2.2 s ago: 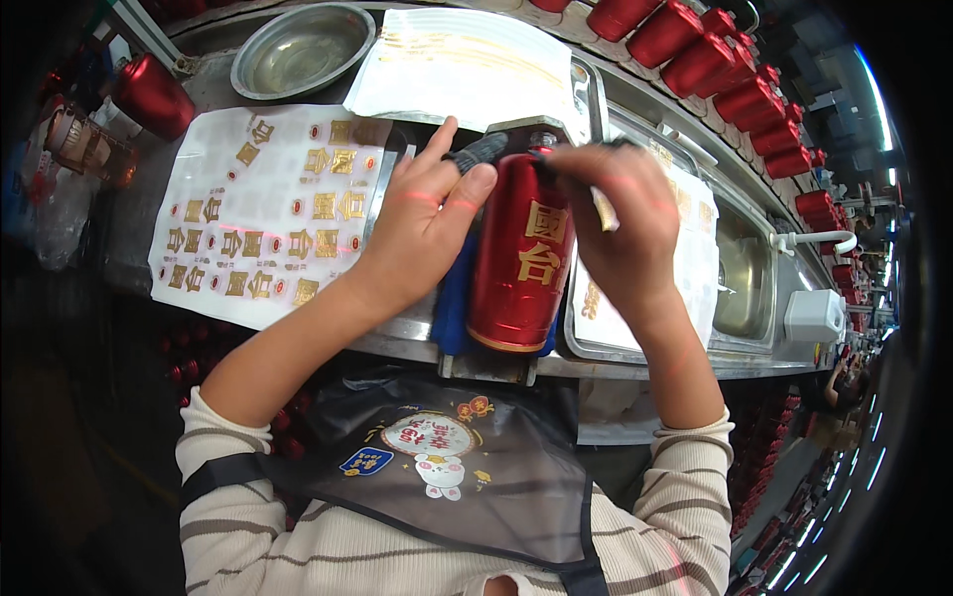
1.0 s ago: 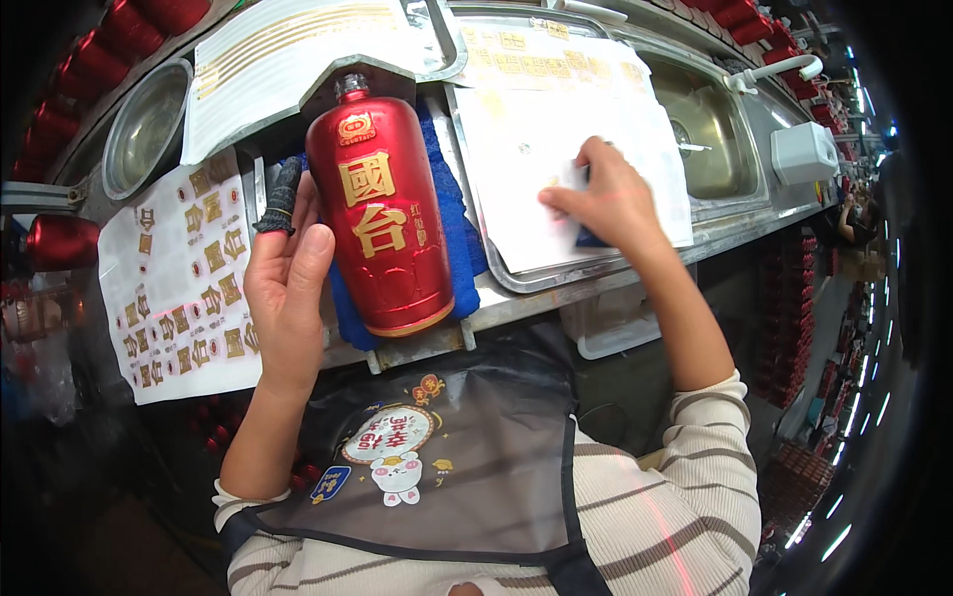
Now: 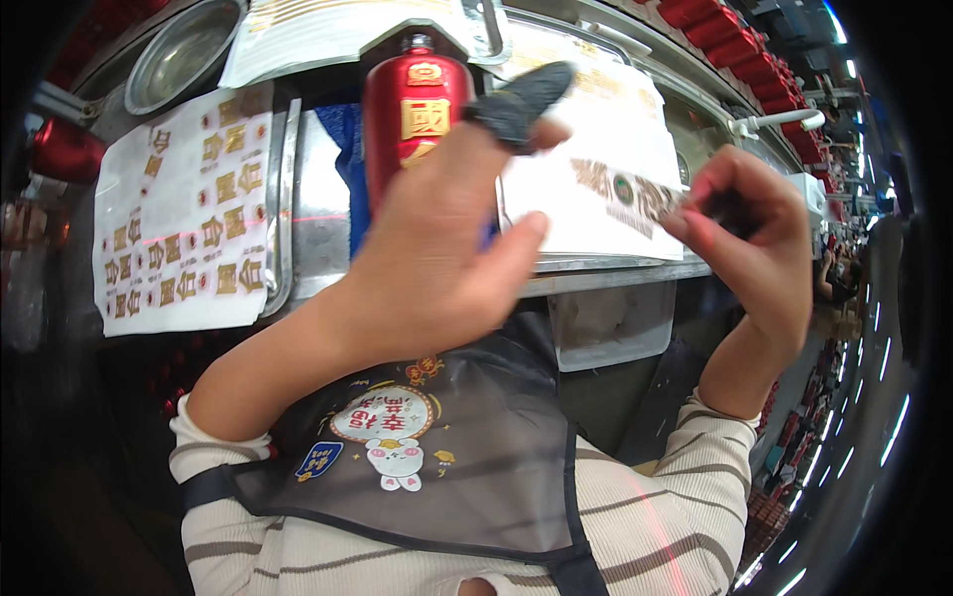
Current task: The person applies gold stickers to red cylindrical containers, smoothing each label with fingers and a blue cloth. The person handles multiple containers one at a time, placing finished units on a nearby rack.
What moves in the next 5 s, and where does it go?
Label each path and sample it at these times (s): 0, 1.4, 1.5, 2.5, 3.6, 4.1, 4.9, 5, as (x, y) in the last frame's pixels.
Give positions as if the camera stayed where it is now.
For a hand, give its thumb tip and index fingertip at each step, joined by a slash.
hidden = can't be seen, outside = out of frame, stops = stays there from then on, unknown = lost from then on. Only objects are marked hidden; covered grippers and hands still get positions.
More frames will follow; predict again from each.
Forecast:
red bottle with gold characters: (417, 122) (417, 122) (417, 122) (417, 122) (410, 163) stops
dark blue scraper: (730, 218) (533, 284) (532, 283) (535, 270) (528, 283) (531, 289) (517, 303) (516, 304)
gold dragon band label with green emblem: (625, 191) (439, 234) (439, 235) (439, 236) (446, 231) stops
left hand: (527, 205)/(544, 149) (368, 218)/(352, 196) (369, 218)/(353, 196) (364, 212)/(339, 157) (400, 231)/(371, 166) (396, 239)/(372, 169) (417, 257)/(375, 175) (420, 260)/(375, 174)
right hand: (672, 216)/(692, 207) (496, 221)/(504, 216) (495, 220)/(504, 216) (519, 193)/(526, 180) (483, 218)/(490, 172) (487, 223)/(489, 171) (468, 234)/(486, 172) (463, 245)/(484, 175)

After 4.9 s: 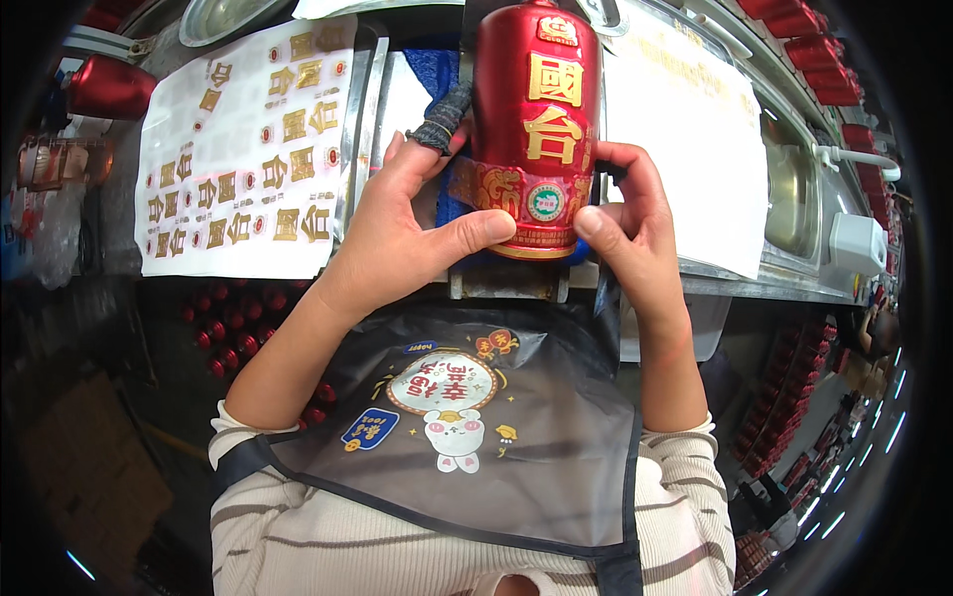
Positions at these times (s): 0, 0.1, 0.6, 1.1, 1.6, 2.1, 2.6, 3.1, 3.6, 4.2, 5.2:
dark blue scraper: (603, 295) (601, 296) (606, 298) (601, 222) (616, 213) (560, 273) (633, 248) (601, 300) (588, 298) (596, 232) (640, 236)
gold dragon band label with green emblem: (542, 201) (543, 204) (544, 203) (542, 202) (533, 194) (559, 194) (550, 192) (543, 193) (550, 197) (553, 197) (501, 198)
left hand: (511, 227)/(472, 129) (514, 231)/(473, 128) (514, 232)/(478, 127) (542, 207)/(503, 139) (535, 248)/(512, 200) (505, 289)/(474, 260) (531, 245)/(505, 117) (538, 258)/(498, 111) (526, 187)/(480, 91) (473, 190)/(455, 97) (522, 261)/(468, 117)
right hand: (569, 213)/(591, 148) (561, 223)/(589, 151) (577, 215)/(591, 150) (597, 217)/(632, 184) (614, 212)/(648, 189) (574, 295)/(560, 284) (627, 240)/(644, 185) (608, 317)/(582, 257) (596, 286)/(611, 202) (557, 237)/(559, 211) (656, 218)/(654, 194)

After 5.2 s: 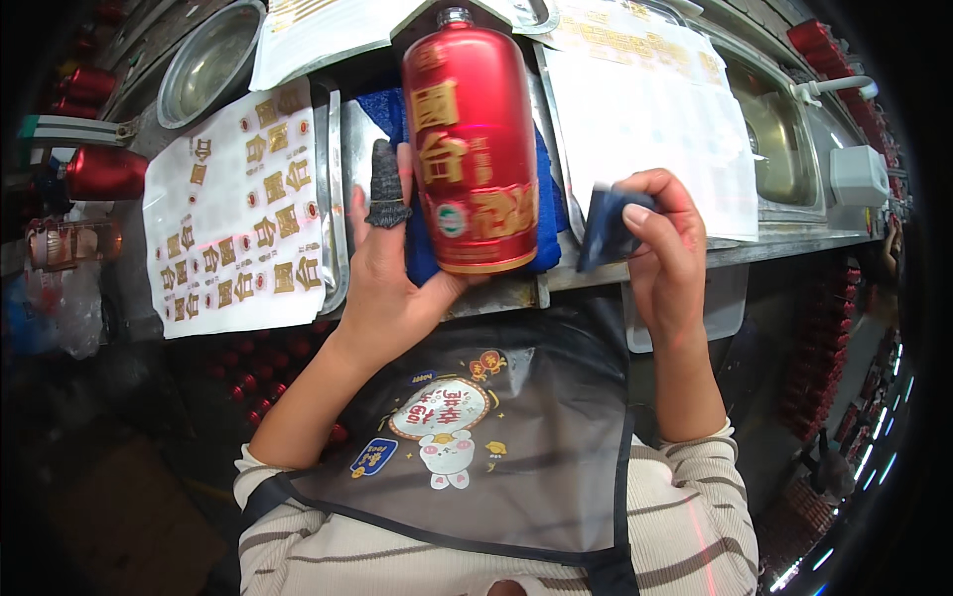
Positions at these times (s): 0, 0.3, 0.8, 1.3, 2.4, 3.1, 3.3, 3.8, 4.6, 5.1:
red bottle with gold characters: (472, 146) (474, 144) (475, 143) (470, 119) (473, 140) (472, 148) (488, 147) (487, 142) (480, 152) (500, 154)
dark blue scraper: (609, 226) (563, 293) (564, 294) (450, 219) (584, 207) (570, 261) (518, 301) (544, 232) (579, 240) (662, 227)
gold dragon band label with green emblem: (465, 219) (481, 214) (486, 208) hidden (492, 208) (493, 212) (508, 212) (510, 210) (484, 223) (510, 214)
left hand: (497, 274)/(417, 150) (476, 218)/(426, 143) (485, 223)/(434, 150) (492, 257)/(413, 146) (485, 262)/(492, 207) (472, 256)/(436, 156) (475, 256)/(478, 148) (515, 254)/(498, 135) (497, 272)/(451, 139) outside/(455, 35)
right hand: (620, 205)/(616, 180) (531, 199)/(542, 191) (532, 199)/(542, 191) (471, 221)/(479, 186) (571, 205)/(594, 187) (540, 276)/(534, 253) (532, 292)/(511, 272) (539, 280)/(509, 256) (579, 211)/(595, 198) (654, 198)/(655, 165)

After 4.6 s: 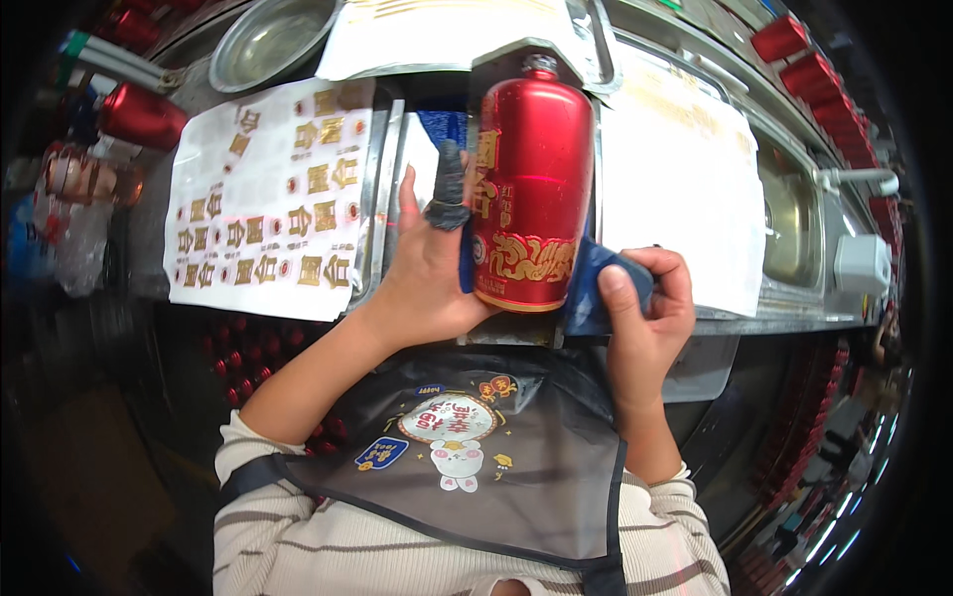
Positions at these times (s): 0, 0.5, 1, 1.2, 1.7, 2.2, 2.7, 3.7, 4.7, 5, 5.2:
red bottle with gold characters: (530, 191) (548, 197) (483, 242) (225, 394) (345, 419) (370, 398) hidden hidden hidden hidden hidden
dark blue scraper: (603, 286) (674, 285) hidden hidden hidden hidden (541, 309) hidden (673, 130) outside outside
gold dragon band label with green emblem: (521, 256) (546, 252) (523, 326) hidden hidden hidden hidden hidden hidden hidden hidden
plain red bottle: (144, 116) (144, 116) (144, 116) (144, 116) (144, 116) (144, 116) (144, 116) (542, 233) (546, 199) stops
left hand: (522, 303)/(508, 173) (542, 42)/(529, 77) (401, 124)/(406, 106) (191, 389)/(164, 359) (344, 416)/(339, 422) (374, 401)/(367, 398) (169, 256)/(150, 250) (575, 150)/(512, 121) outside outside outside
right hand: (608, 261)/(623, 252) (672, 259)/(677, 230) (517, 349)/(558, 217) (423, 292)/(360, 192) (423, 244)/(381, 164) (460, 270)/(432, 186) (489, 315)/(485, 221) (530, 344)/(590, 230) (667, 70)/(655, 31) outside outside

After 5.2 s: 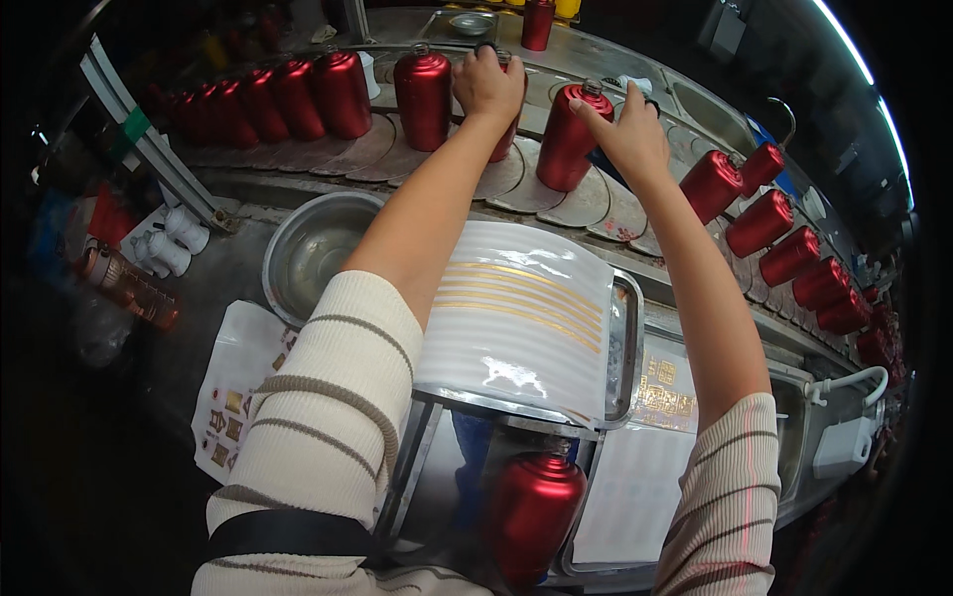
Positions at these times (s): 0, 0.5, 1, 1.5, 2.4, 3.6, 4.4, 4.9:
dark blue scraper: (640, 243) (646, 183) (699, 210) (749, 233) (549, 153) (678, 215) (707, 448) (698, 469)
plain red bottle: hidden hidden hidden (238, 110) (238, 110) (238, 110) (501, 130) (479, 124)
left hand: (516, 61)/(490, 62) (591, 95)/(565, 92) (498, 52)/(472, 38) (487, 69)/(469, 70) (484, 66)/(460, 74) (589, 103)/(559, 70) (546, 82)/(520, 81) (480, 57)/(462, 68)
right hand: (574, 114)/(631, 95) (609, 137)/(653, 129) (670, 160)/(701, 155) (749, 176)/(781, 175) (525, 96)/(562, 72) (674, 155)/(712, 133) (725, 388)/(737, 361) (719, 416)/(727, 393)

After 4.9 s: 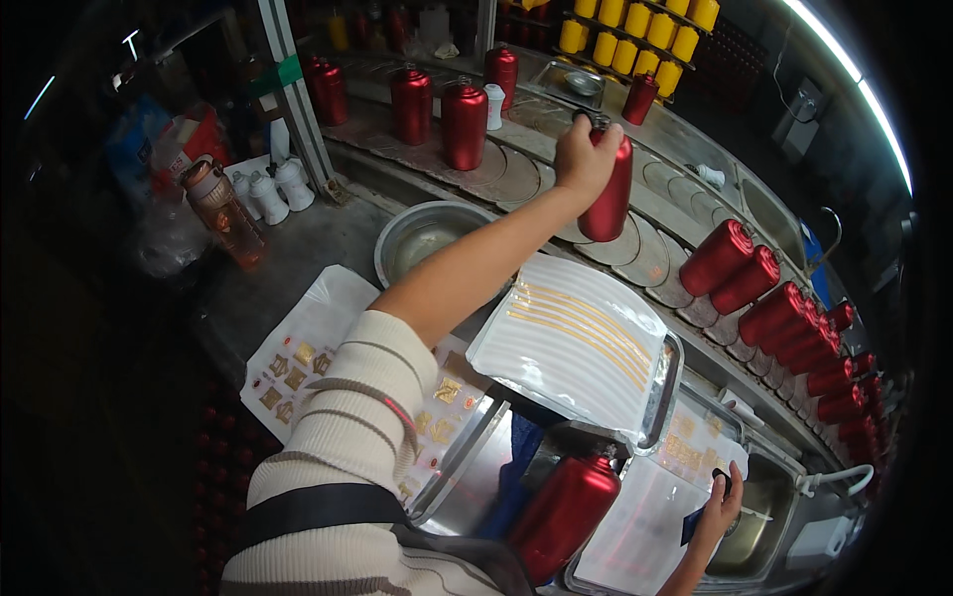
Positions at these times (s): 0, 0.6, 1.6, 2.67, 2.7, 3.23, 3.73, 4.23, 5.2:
dark blue scraper: (692, 524) (681, 534) (641, 558) (658, 471) (659, 462) outside outside outside outside
plain red bottle: (606, 186) (307, 219) (297, 231) stops
thin gold strip sticker: hidden hidden hidden hidden hidden (579, 569) (533, 564) (535, 563) (532, 552)
left hand: (618, 130)/(599, 132) (295, 172)/(285, 180) (438, 329)/(427, 314) (640, 365)/(644, 344) (660, 381)/(668, 356) (546, 558)/(576, 513) (503, 551)/(517, 520) (504, 550)/(521, 514) (496, 533)/(512, 511)
right hand: (722, 480)/(733, 463) (710, 487)/(716, 470) (663, 510)/(674, 491) (669, 422)/(677, 371) (669, 419)/(673, 370) (609, 584)/(610, 582) (558, 576)/(560, 580) stops

